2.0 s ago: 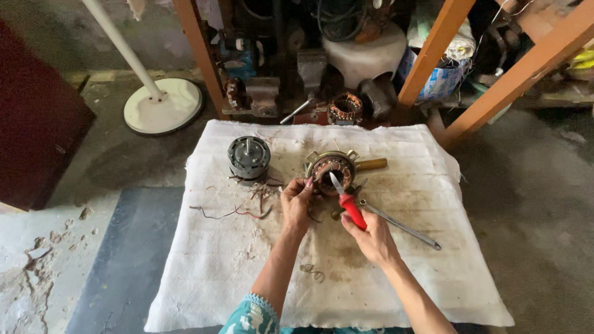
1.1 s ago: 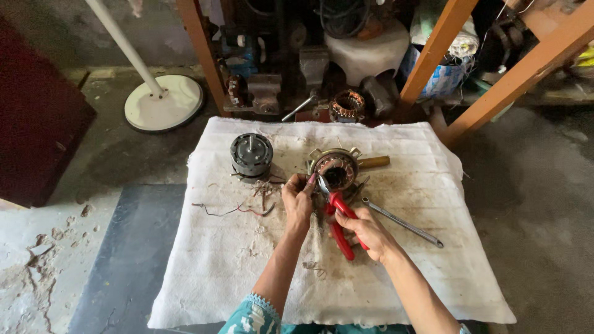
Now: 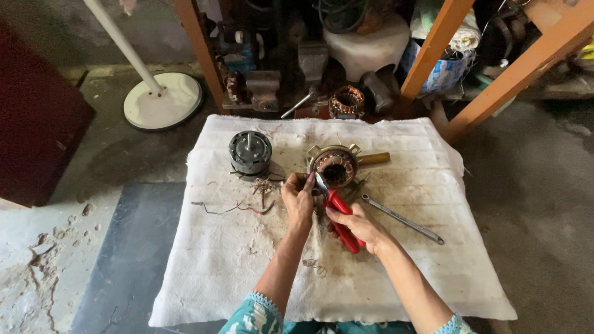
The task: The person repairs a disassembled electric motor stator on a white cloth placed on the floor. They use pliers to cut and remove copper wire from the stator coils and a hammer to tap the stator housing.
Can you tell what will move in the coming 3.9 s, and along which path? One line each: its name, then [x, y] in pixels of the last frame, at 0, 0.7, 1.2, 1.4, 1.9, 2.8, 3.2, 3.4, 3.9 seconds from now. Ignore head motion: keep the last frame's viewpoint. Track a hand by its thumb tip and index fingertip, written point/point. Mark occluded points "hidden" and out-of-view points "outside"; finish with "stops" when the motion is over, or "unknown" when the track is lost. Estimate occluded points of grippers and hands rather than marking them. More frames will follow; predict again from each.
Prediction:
red-handled cutting pliers: [336, 202] [335, 200] [331, 196] [331, 196] [332, 196] [331, 195] [333, 204] [326, 206] [322, 205]
left hand: [312, 173]/[313, 178] [299, 176]/[312, 181] [346, 203]/[334, 189] [347, 202]/[332, 199] [348, 200]/[336, 195] [345, 198]/[335, 196] [320, 183]/[322, 199] [304, 186]/[312, 184] [293, 184]/[298, 179]
right hand: [328, 210]/[333, 210] [323, 211]/[330, 215] [333, 220]/[330, 218] [333, 221]/[330, 218] [333, 222]/[330, 215] [334, 223]/[330, 218] [336, 226]/[337, 201] [334, 228]/[341, 201] [334, 229]/[337, 223]

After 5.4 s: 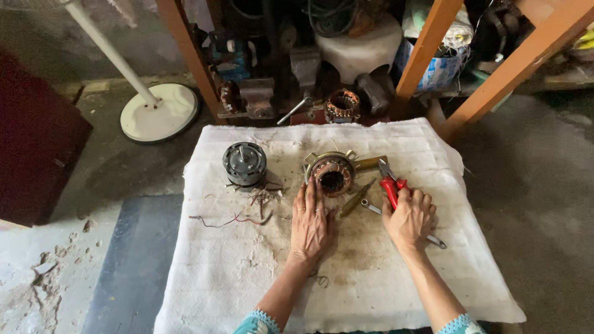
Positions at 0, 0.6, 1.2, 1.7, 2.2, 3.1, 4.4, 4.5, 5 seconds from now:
left hand: [334, 211]/[315, 181] [335, 210]/[319, 180] [300, 200]/[283, 186] [310, 199]/[299, 191] [317, 203]/[302, 172] [320, 208]/[299, 177] [318, 208]/[301, 181] stops
right hand: [385, 200]/[403, 190] [385, 200]/[403, 195] [384, 201]/[401, 194] [377, 197]/[394, 185] [334, 212]/[334, 185] [321, 210]/[327, 189] [352, 197]/[341, 171] [353, 196]/[342, 172] [322, 213]/[328, 184]

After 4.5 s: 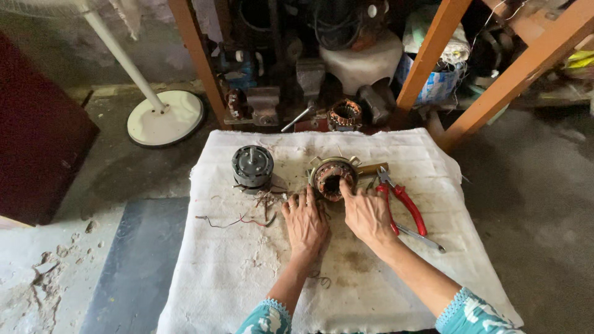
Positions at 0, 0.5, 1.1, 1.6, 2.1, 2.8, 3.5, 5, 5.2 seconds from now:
right hand: [356, 201]/[346, 177] [326, 217]/[332, 188] [318, 211]/[326, 181] [347, 219]/[339, 186] [328, 216]/[330, 185] [335, 217]/[333, 188] [334, 205]/[335, 189] [342, 201]/[354, 197] [354, 207]/[365, 194]

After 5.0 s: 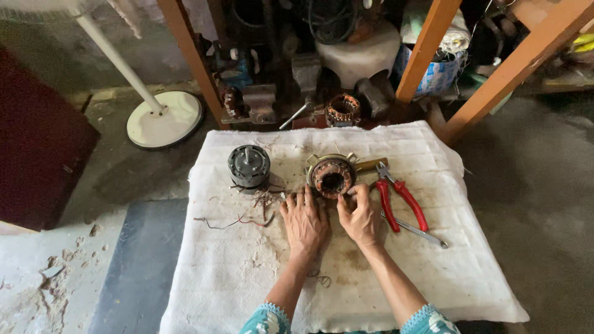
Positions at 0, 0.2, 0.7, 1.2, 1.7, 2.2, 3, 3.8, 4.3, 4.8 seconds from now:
left hand: [322, 206]/[303, 185] [321, 202]/[302, 184] [319, 212]/[303, 195] [296, 205]/[293, 205] [344, 244]/[327, 209] [316, 218]/[311, 192] [304, 210]/[296, 207] [280, 209]/[276, 203] [309, 183]/[294, 166] [317, 188]/[306, 170]
right hand: [340, 197]/[352, 193] [353, 203]/[363, 189] [343, 206]/[363, 187] [355, 202]/[363, 196] [349, 202]/[360, 194] [349, 202]/[359, 196] [347, 203]/[359, 193] [349, 203]/[360, 195] [353, 191]/[368, 173] [351, 162]/[359, 154]

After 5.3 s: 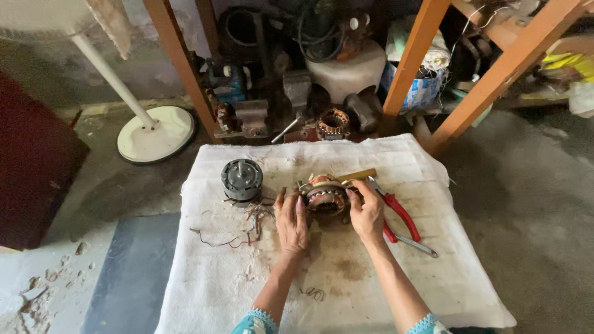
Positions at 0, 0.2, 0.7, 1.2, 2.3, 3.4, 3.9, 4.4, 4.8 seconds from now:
copper-wound stator in metal housing: [325, 195] [324, 200] [326, 212] [327, 224] [326, 219] [321, 215] stops
left hand: [300, 200]/[298, 192] [294, 202]/[292, 198] [297, 211]/[301, 224] [308, 228]/[308, 226] [303, 241]/[305, 219] [279, 205]/[299, 205] stops
right hand: [350, 190]/[351, 180] [350, 201]/[352, 194] [353, 218]/[351, 210] [351, 243]/[352, 231] [357, 224]/[345, 216] [317, 233]/[324, 220] [309, 232]/[309, 226] [311, 230]/[314, 224] [322, 222]/[325, 216]

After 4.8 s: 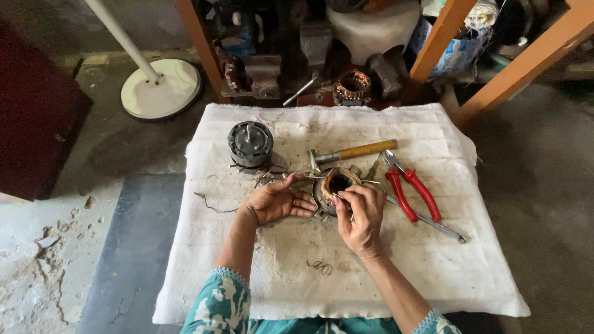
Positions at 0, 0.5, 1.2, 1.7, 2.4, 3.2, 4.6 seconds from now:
left hand: [292, 174]/[314, 179] [291, 174]/[313, 177] [292, 173]/[313, 178] [291, 174]/[310, 179] [292, 174]/[312, 177] [292, 174]/[313, 176] [322, 188]/[316, 192]
right hand: [337, 198]/[342, 192] [344, 196]/[345, 192] [339, 197]/[341, 192] [334, 199]/[336, 189] [335, 198]/[338, 184] [329, 205]/[331, 188] [329, 202]/[336, 187]

